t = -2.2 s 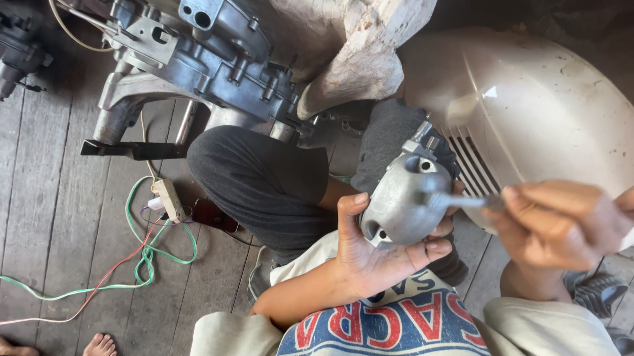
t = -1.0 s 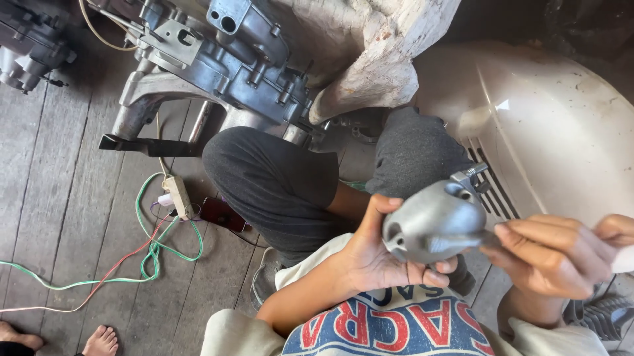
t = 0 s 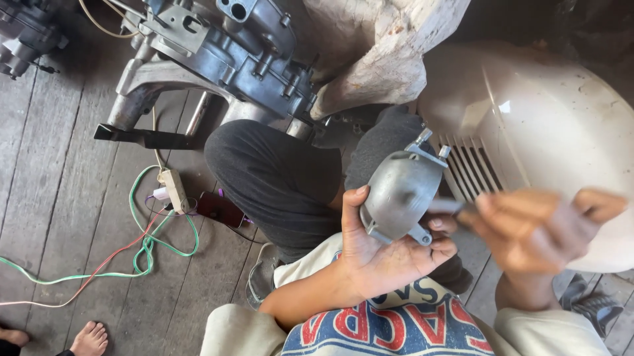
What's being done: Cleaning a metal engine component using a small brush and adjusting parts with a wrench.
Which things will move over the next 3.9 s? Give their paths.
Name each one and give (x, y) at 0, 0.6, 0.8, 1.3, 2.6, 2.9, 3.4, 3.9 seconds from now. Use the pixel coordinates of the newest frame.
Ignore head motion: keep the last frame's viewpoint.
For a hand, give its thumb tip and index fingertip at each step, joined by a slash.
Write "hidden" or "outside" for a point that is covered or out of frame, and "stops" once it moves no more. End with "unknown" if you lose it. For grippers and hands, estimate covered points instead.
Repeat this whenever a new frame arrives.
domed silver metal engine cover: (403, 193) (406, 195) (408, 196) (409, 197) (419, 197) stops
small gray toothbrush: (459, 208) (457, 233) (479, 212) (490, 195) (467, 227) (472, 220) (462, 240) (478, 225)
left hand: (364, 188)/(421, 192) (367, 189)/(424, 198) (369, 192)/(424, 198) (372, 190)/(445, 193) (382, 190)/(443, 198) (380, 192)/(448, 194) (380, 194)/(445, 201) (380, 192)/(446, 194)
right hand: (462, 199)/(482, 206) (473, 213)/(480, 234) (481, 200)/(499, 208) (492, 188)/(515, 195) (461, 223)/(484, 228) (469, 208)/(487, 211) (457, 235)/(481, 230) (488, 207)/(496, 218)

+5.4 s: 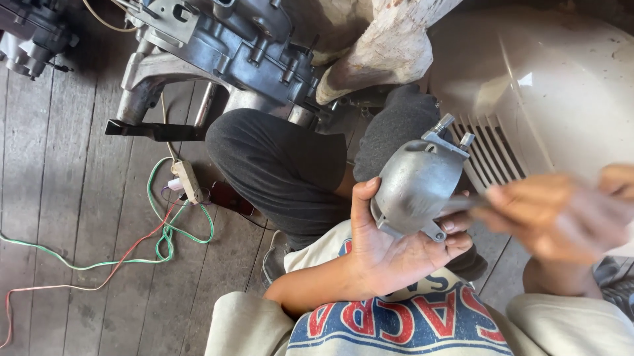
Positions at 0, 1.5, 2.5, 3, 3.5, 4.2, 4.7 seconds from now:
small gray toothbrush: (474, 203) (467, 214) (476, 201) (480, 205) (489, 197) (472, 206) (474, 208)
left hand: (376, 179)/(452, 184) (376, 181)/(455, 187) (373, 180)/(435, 195) (373, 179)/(443, 185) (374, 181)/(437, 189) (372, 179)/(466, 187) (375, 177)/(453, 182)
right hand: (479, 202)/(496, 212) (469, 206)/(485, 206) (476, 188)/(491, 213) (478, 201)/(501, 211) (489, 186)/(512, 191) (477, 207)/(499, 215) (481, 210)/(499, 212)

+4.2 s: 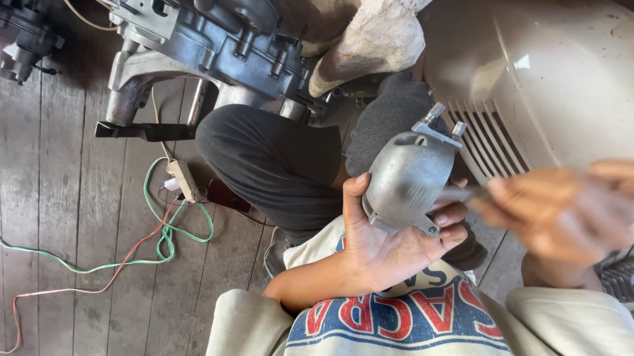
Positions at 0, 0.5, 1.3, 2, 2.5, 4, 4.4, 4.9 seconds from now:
domed silver metal engine cover: (408, 177) (411, 174) (410, 176) (410, 179) (407, 180) (397, 191) (397, 217) (379, 274)
small gray toothbrush: (470, 196) (472, 198) (483, 181) (465, 204) (466, 204) (457, 196) (461, 232) (557, 351)
left hand: (365, 174)/(461, 178) (368, 171)/(448, 173) (367, 174)/(437, 179) (367, 174)/(457, 180) (363, 175)/(454, 179) (357, 186)/(434, 186) (352, 222)/(449, 194) (316, 311)/(402, 199)
right hand: (475, 197)/(497, 204) (479, 200)/(497, 201) (482, 176)/(499, 174) (470, 198)/(488, 197) (465, 203)/(485, 197) (464, 186)/(473, 191) (463, 223)/(480, 222) (527, 321)/(611, 328)

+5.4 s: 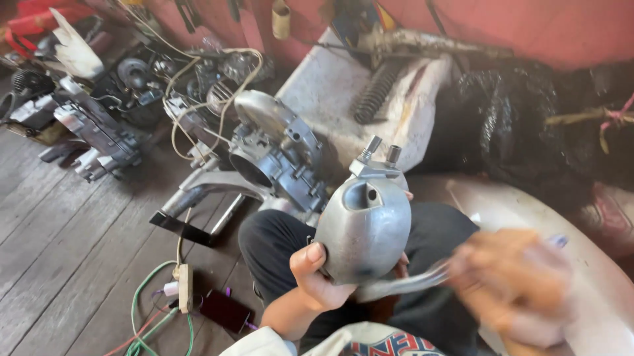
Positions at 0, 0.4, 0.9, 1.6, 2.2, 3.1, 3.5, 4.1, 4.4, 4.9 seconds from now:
domed silver metal engine cover: (364, 225) (313, 154) (290, 129) (293, 123) (307, 138) (308, 127) (312, 127) (305, 128) (307, 128) (300, 134)
small gray toothbrush: (436, 275) (372, 190) (359, 162) (418, 152) (407, 172) (368, 173) (417, 134) (385, 147) (372, 163) (332, 98)
left hand: (316, 251)/(380, 184) (268, 171)/(337, 151) (256, 143)/(294, 122) (259, 144)/(301, 108) (268, 155)/(312, 125) (273, 141)/(317, 117) (273, 141)/(324, 114) (270, 143)/(314, 115) (267, 144)/(316, 114) (271, 153)/(302, 124)
right hand: (451, 266)/(471, 256) (385, 175)/(384, 186) (368, 142)/(367, 152) (419, 152)/(417, 150) (413, 162)/(407, 177) (384, 152)/(388, 159) (414, 143)/(416, 133) (392, 142)/(394, 140) (378, 147)/(383, 144) (335, 112)/(329, 112)

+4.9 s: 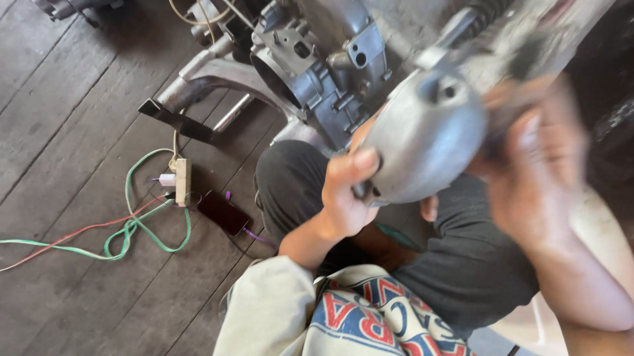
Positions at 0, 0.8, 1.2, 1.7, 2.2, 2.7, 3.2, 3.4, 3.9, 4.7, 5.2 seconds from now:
domed silver metal engine cover: (421, 133) (345, 182) (342, 172) (341, 168) (336, 160) (365, 164) (438, 99) (444, 103) (433, 115) (406, 122) (412, 138)
small gray toothbrush: (515, 94) (362, 157) (354, 142) (357, 143) (360, 138) (418, 153) (516, 215) (484, 181) (493, 164) (489, 175) (498, 197)
left hand: (368, 159)/(421, 107) (256, 191)/(244, 167) (251, 226)/(231, 215) (243, 217)/(228, 210) (199, 191)/(169, 187) (397, 222)/(335, 129) (462, 175)/(414, 27) (455, 184)/(456, 15) (446, 191)/(441, 33) (414, 207)/(407, 44) (415, 222)/(416, 64)
right hand: (522, 132)/(484, 108) (361, 190)/(370, 186) (354, 179)/(366, 178) (355, 178)/(370, 179) (353, 173)/(360, 169) (391, 172)/(400, 172) (538, 188)/(557, 184) (491, 183)/(492, 192) (515, 162)/(502, 174) (520, 163)/(509, 172) (524, 187)/(515, 197)

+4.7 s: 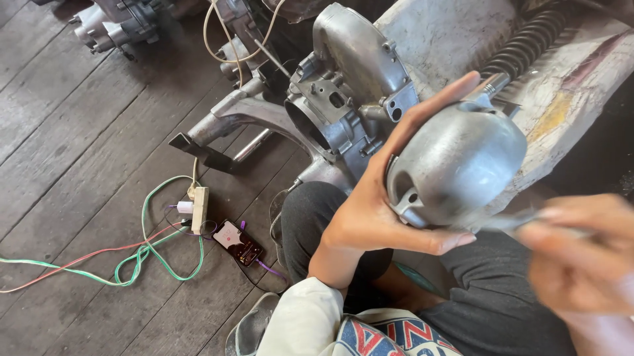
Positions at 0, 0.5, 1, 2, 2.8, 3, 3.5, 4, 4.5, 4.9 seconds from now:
domed silver metal engine cover: (458, 163) (465, 181) (461, 180) (447, 179) (459, 177) (461, 170) (464, 169) (470, 167) (454, 154) (465, 153)
small gray toothbrush: (525, 221) (533, 245) (548, 205) (537, 205) (490, 234) (521, 212) (541, 195) (488, 232) (481, 223) (504, 209)
left hand: (460, 251)/(466, 89) (463, 267)/(476, 109) (461, 263)/(477, 108) (449, 261)/(462, 99) (459, 257)/(473, 95) (462, 249)/(478, 89) (465, 245)/(478, 88) (467, 248)/(494, 89) (456, 233)/(470, 84) (463, 235)/(484, 83)
right hand: (558, 212)/(548, 221) (562, 238)/(552, 247) (559, 212)/(562, 219) (554, 209)/(564, 212) (524, 226)/(518, 233) (532, 219)/(532, 222) (551, 204)/(555, 209) (520, 246)/(512, 241) (504, 216)/(516, 211) (517, 202)/(527, 180)

